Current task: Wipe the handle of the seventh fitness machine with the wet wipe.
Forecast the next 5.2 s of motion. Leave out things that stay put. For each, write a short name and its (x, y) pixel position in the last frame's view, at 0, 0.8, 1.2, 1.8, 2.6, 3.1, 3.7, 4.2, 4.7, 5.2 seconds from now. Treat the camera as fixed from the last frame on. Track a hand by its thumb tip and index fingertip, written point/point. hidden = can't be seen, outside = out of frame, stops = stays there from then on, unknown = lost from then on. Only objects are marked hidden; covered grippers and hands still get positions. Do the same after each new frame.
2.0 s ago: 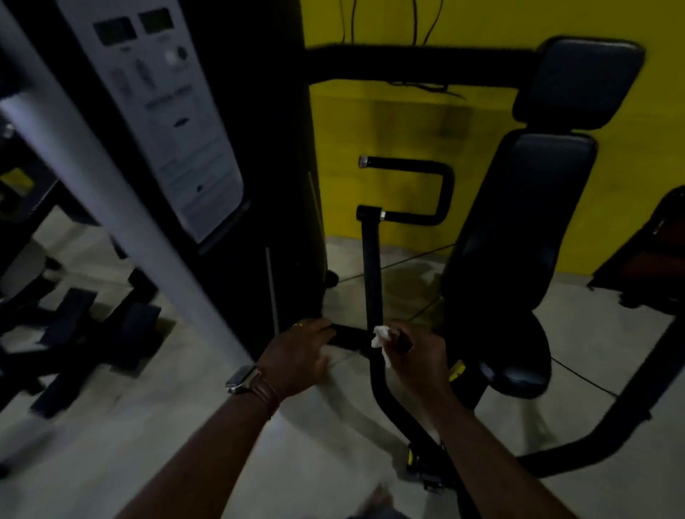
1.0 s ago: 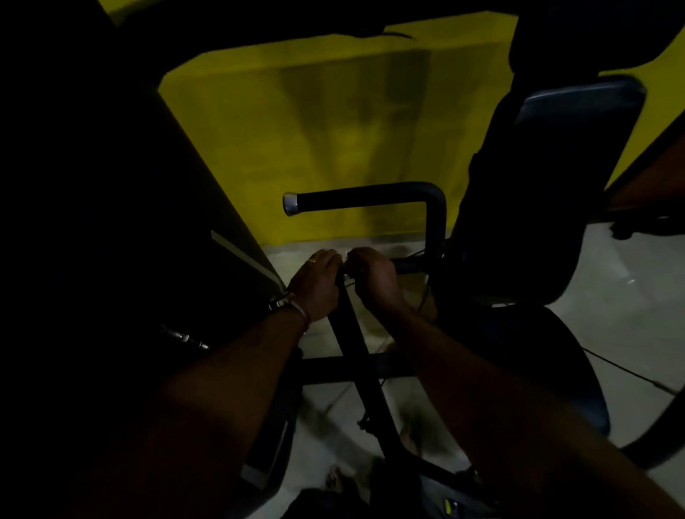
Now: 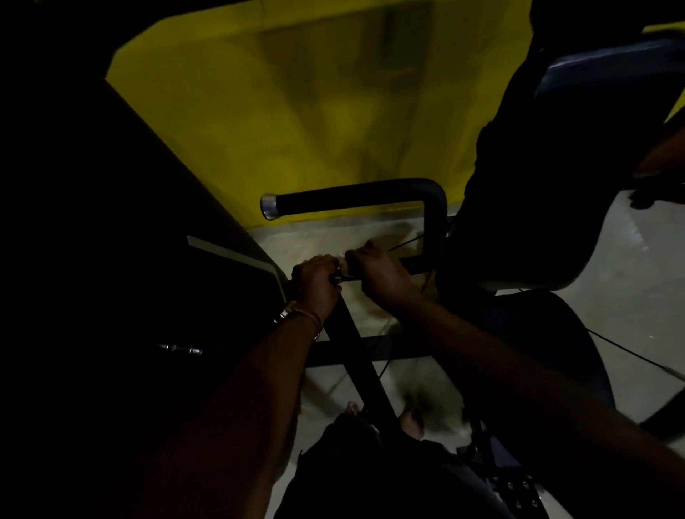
white wet wipe: hidden (374, 256) (372, 282) (375, 279) (406, 273) (425, 269) (405, 278) (377, 285) (413, 259) (361, 261)
left hand: (336, 295)/(337, 273) (335, 296)/(336, 273) (339, 293)/(337, 271) (341, 287)/(341, 268) (340, 290)/(340, 269) (349, 276)/(340, 267) (344, 275)/(342, 263) (342, 276)/(340, 270) (350, 276)/(344, 268) (353, 272)/(347, 277)
right hand: (368, 273)/(357, 268) (363, 283)/(366, 273) (366, 291)/(369, 286) (380, 284)/(376, 270) (376, 264)/(377, 262) (430, 285)/(432, 275) (398, 286)/(403, 274) (375, 292)/(374, 288) (411, 280)/(406, 259) (361, 275)/(359, 274)

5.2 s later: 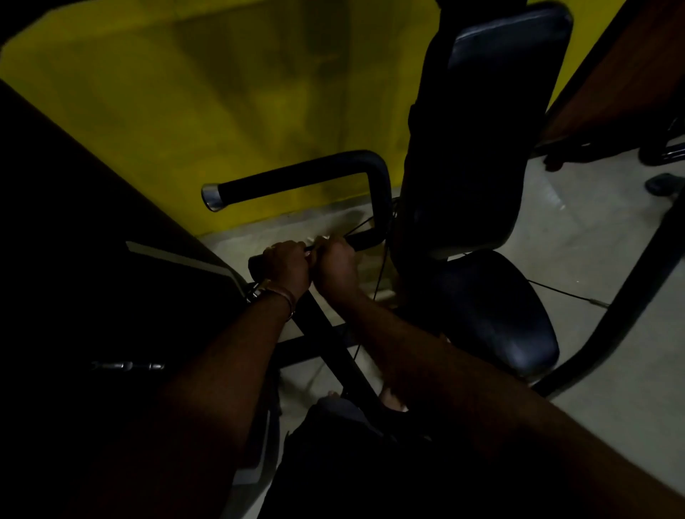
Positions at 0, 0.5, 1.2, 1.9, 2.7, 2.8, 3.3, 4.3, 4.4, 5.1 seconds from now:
white wet wipe: (317, 241) (340, 236) (344, 255) (393, 235) (387, 224) (385, 195) (389, 207) (364, 185) (364, 202) (365, 184)
left hand: (310, 253)/(305, 259) (309, 256)/(302, 251) (308, 259)/(301, 247) (371, 255)/(351, 232) (357, 266)/(353, 231) (359, 268)/(352, 231) (359, 268)/(353, 231) (368, 264)/(355, 232) (365, 264)/(354, 233) (358, 268)/(352, 231)
right hand: (318, 254)/(317, 255) (352, 256)/(343, 237) (357, 256)/(349, 246) (393, 231)/(386, 224) (377, 226)/(388, 223) (377, 204)/(387, 203) (385, 206)/(387, 206) (370, 177)/(361, 186) (368, 192)/(362, 201) (367, 171)/(366, 187)

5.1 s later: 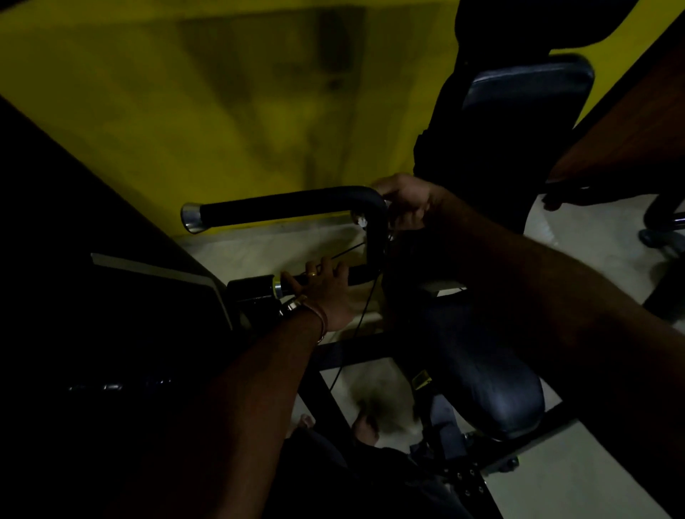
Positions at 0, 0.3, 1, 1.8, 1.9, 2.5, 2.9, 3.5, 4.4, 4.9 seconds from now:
white wet wipe: (362, 220) (361, 249) (379, 234) (364, 219) (364, 245) (387, 203) (331, 174) (359, 223) (367, 177) (346, 175)
left hand: (345, 306)/(343, 264) (342, 310)/(343, 266) (344, 291)/(351, 271) (300, 246)/(298, 190) (299, 244)/(298, 186) (299, 238)/(299, 183) (298, 238)/(300, 185) (292, 226)/(297, 177) (271, 214)/(284, 187) (267, 224)/(263, 200)
right hand: (365, 207)/(362, 224) (373, 237)/(364, 240) (374, 247)/(376, 244) (367, 238)/(367, 226) (373, 260)/(369, 244) (386, 217)/(387, 217) (344, 188)/(342, 191) (376, 195)/(363, 212) (372, 208)/(352, 180) (353, 207)/(328, 186)

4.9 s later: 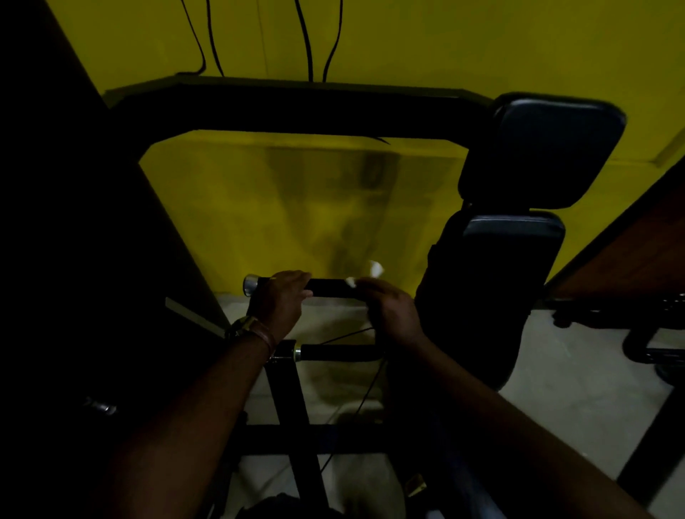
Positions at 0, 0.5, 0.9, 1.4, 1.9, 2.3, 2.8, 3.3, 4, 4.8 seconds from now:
white wet wipe: (368, 274) (379, 277) (364, 266) (349, 271) (316, 265) (295, 264) (269, 262) (266, 300) (299, 284) (338, 265)
left hand: (302, 299)/(304, 280) (303, 296)/(303, 278) (273, 305)/(281, 281) (269, 304)/(270, 282) (253, 296)/(260, 275) (254, 297)/(255, 280) (248, 301)/(229, 272) (248, 304)/(229, 278) (252, 300)/(245, 275) (246, 296)/(257, 285)
right hand: (369, 297)/(354, 279) (366, 299)/(351, 286) (362, 295)/(345, 275) (344, 296)/(323, 282) (306, 286)/(292, 271) (300, 290)/(289, 285) (271, 293)/(251, 282) (258, 283)/(266, 286) (267, 284)/(265, 289) (340, 294)/(326, 285)

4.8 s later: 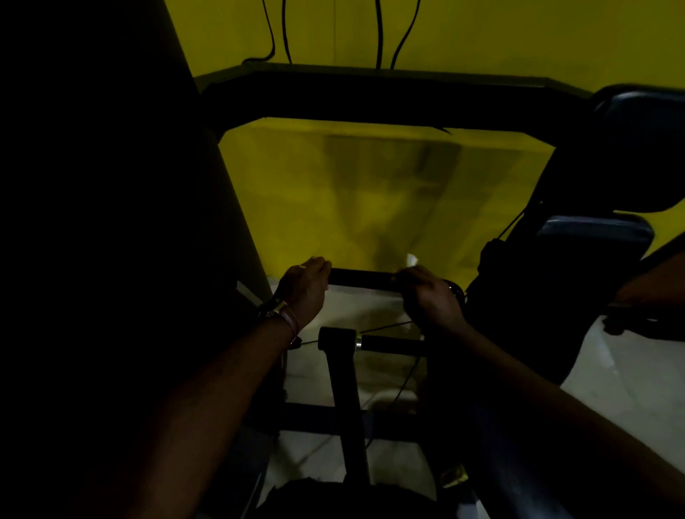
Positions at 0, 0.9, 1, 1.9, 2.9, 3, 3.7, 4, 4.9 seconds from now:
white wet wipe: (411, 261) (337, 287) (328, 290) (385, 293) (412, 266) (431, 270) (444, 273) (423, 293) (456, 278)
left hand: (316, 286)/(325, 276) (316, 287)/(327, 271) (320, 286)/(325, 271) (330, 282)/(329, 267) (359, 294)/(372, 270) (363, 296)/(372, 269) (392, 288)/(385, 275) (391, 288)/(384, 272) (389, 294)/(385, 279)

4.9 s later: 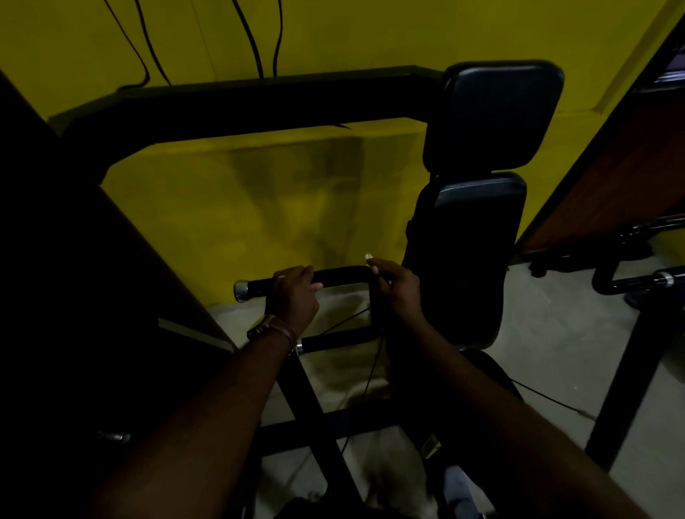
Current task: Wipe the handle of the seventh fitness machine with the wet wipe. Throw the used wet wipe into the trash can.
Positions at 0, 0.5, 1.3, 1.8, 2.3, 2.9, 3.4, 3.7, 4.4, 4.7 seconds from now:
white wet wipe: (370, 261) (368, 262) (371, 350) (511, 438) hidden hidden hidden hidden hidden hidden
left hand: (313, 291)/(308, 278) (314, 289)/(304, 276) (324, 313)/(306, 282) (431, 457)/(421, 418) outside unknown
right hand: (374, 270)/(371, 264) (365, 278)/(360, 264) (367, 352)/(366, 341) (517, 471)/(522, 464) unknown

